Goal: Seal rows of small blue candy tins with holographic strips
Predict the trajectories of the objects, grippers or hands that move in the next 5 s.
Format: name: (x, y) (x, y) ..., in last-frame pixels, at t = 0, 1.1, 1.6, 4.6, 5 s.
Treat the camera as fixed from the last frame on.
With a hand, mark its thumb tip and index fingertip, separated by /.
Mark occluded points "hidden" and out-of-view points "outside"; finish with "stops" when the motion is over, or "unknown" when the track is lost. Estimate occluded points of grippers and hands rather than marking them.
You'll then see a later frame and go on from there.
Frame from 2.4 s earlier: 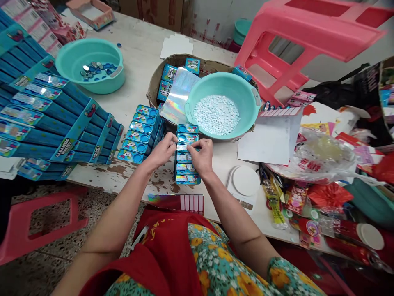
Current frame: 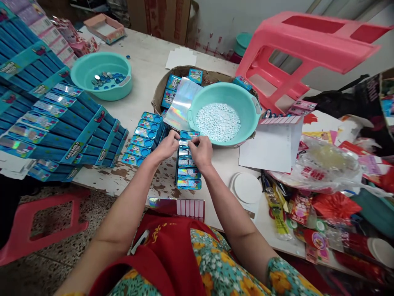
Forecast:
row of blue candy tins: (189, 160) (189, 160) (189, 160) (114, 191) (116, 188)
partly used holographic strip sheet: (179, 207) (174, 209) (171, 211) (181, 204) (177, 208)
left hand: (178, 143)/(180, 139) (170, 198)/(170, 203) (167, 196)/(171, 197) (96, 194)/(87, 190) (168, 201)/(170, 196)
right hand: (192, 142)/(194, 143) (175, 208)/(172, 199) (173, 213)/(174, 214) (128, 205)/(122, 194) (190, 196)/(188, 193)

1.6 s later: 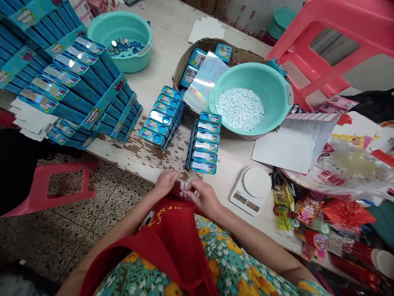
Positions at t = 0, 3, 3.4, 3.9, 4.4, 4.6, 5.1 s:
row of blue candy tins: (206, 143) (127, 163) stops
partly used holographic strip sheet: (183, 189) (196, 183) (188, 188) (200, 190) (196, 190) stops
left hand: (178, 175)/(181, 177) (111, 163)/(102, 157) (178, 180)/(180, 176) (191, 180)/(192, 181) (190, 178)/(190, 182) (190, 179)/(189, 182) (191, 175)/(192, 178)
right hand: (185, 191)/(187, 193) (143, 176)/(138, 165) (201, 178)/(199, 176) (211, 183)/(211, 185) (194, 186)/(191, 179) (196, 188)/(192, 182) (204, 186)/(205, 189)

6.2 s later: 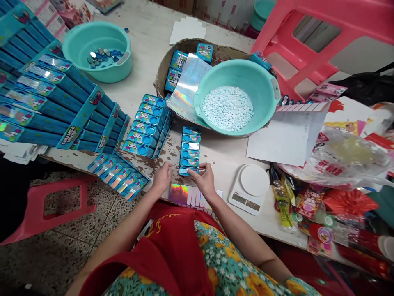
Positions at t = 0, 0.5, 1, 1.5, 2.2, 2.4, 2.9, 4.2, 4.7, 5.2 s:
holographic strip: hidden hidden hidden hidden hidden hidden (187, 184) (187, 162) (191, 168) (191, 168)
left hand: (172, 169)/(174, 164) (182, 189)/(182, 186) (180, 185)/(181, 189) (180, 185)/(182, 188) (180, 184)/(182, 187) (180, 184)/(182, 187) (186, 188)/(187, 192) (181, 161)/(184, 154) (179, 179)/(179, 178) (177, 185)/(177, 190)
right hand: (191, 168)/(199, 166) (195, 187)/(195, 184) (187, 196)/(182, 189) (188, 197)/(184, 188) (188, 198)/(183, 190) (186, 196)/(185, 195) (191, 184)/(193, 184) (195, 161)/(197, 154) (206, 174)/(207, 170) (184, 198)/(181, 188)

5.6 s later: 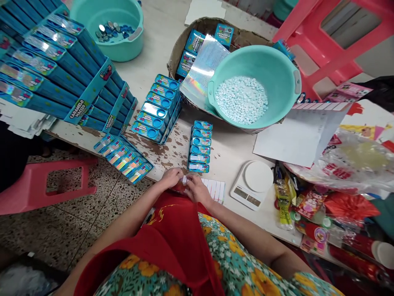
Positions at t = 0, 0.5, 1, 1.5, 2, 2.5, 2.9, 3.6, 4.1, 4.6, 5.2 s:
holographic strip: (185, 179) (193, 175) (196, 148) (199, 148) stops
holographic strip: hidden hidden hidden hidden hidden hidden (179, 178) (197, 141) (199, 141) stops
left hand: (182, 174)/(182, 177) (189, 174)/(190, 177) (191, 145)/(192, 145) (186, 156)/(185, 158) (178, 174)/(178, 178) (176, 174)/(177, 178) (177, 173)/(178, 177) (191, 141)/(192, 140) (188, 141)/(191, 138) (175, 175)/(175, 177) (177, 174)/(174, 180)
right hand: (185, 190)/(184, 186) (195, 176)/(200, 180) (203, 146)/(205, 148) (211, 147)/(214, 143) (185, 184)/(182, 176) (182, 188)/(178, 183) (181, 185)/(181, 187) (203, 141)/(205, 143) (207, 138)/(211, 137) (192, 176)/(189, 174) (178, 184)/(174, 175)

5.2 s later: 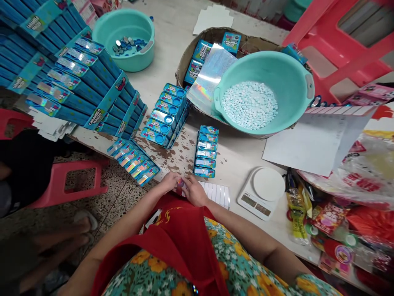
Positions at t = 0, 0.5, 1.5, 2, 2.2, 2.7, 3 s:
partly used holographic strip sheet: (194, 191) (195, 192) (202, 188) (202, 188) (202, 188) (204, 197) (182, 194)
holographic strip: hidden (181, 181) (203, 136) (205, 137) (207, 136) (207, 136) hidden
left hand: (183, 178)/(180, 184) (183, 177)/(181, 182) (198, 134)/(200, 132) (198, 134)/(196, 131) (200, 148)/(197, 147) (188, 183)/(187, 185) (145, 164)/(142, 158)
right hand: (184, 188)/(180, 179) (182, 191)/(180, 189) (210, 133)/(211, 136) (214, 135)/(217, 134) (224, 140)/(224, 138) (224, 203)/(226, 199) (219, 222)/(218, 213)

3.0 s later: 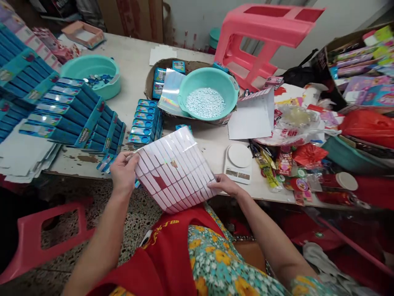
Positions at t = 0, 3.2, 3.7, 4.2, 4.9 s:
full holographic strip sheet: (171, 91) (166, 86) (166, 84) (146, 42) (141, 135)
left hand: (139, 156)/(135, 155) (161, 93)/(156, 95) (155, 81)/(155, 81) (113, 15)/(118, 10) (101, 126)/(81, 105)

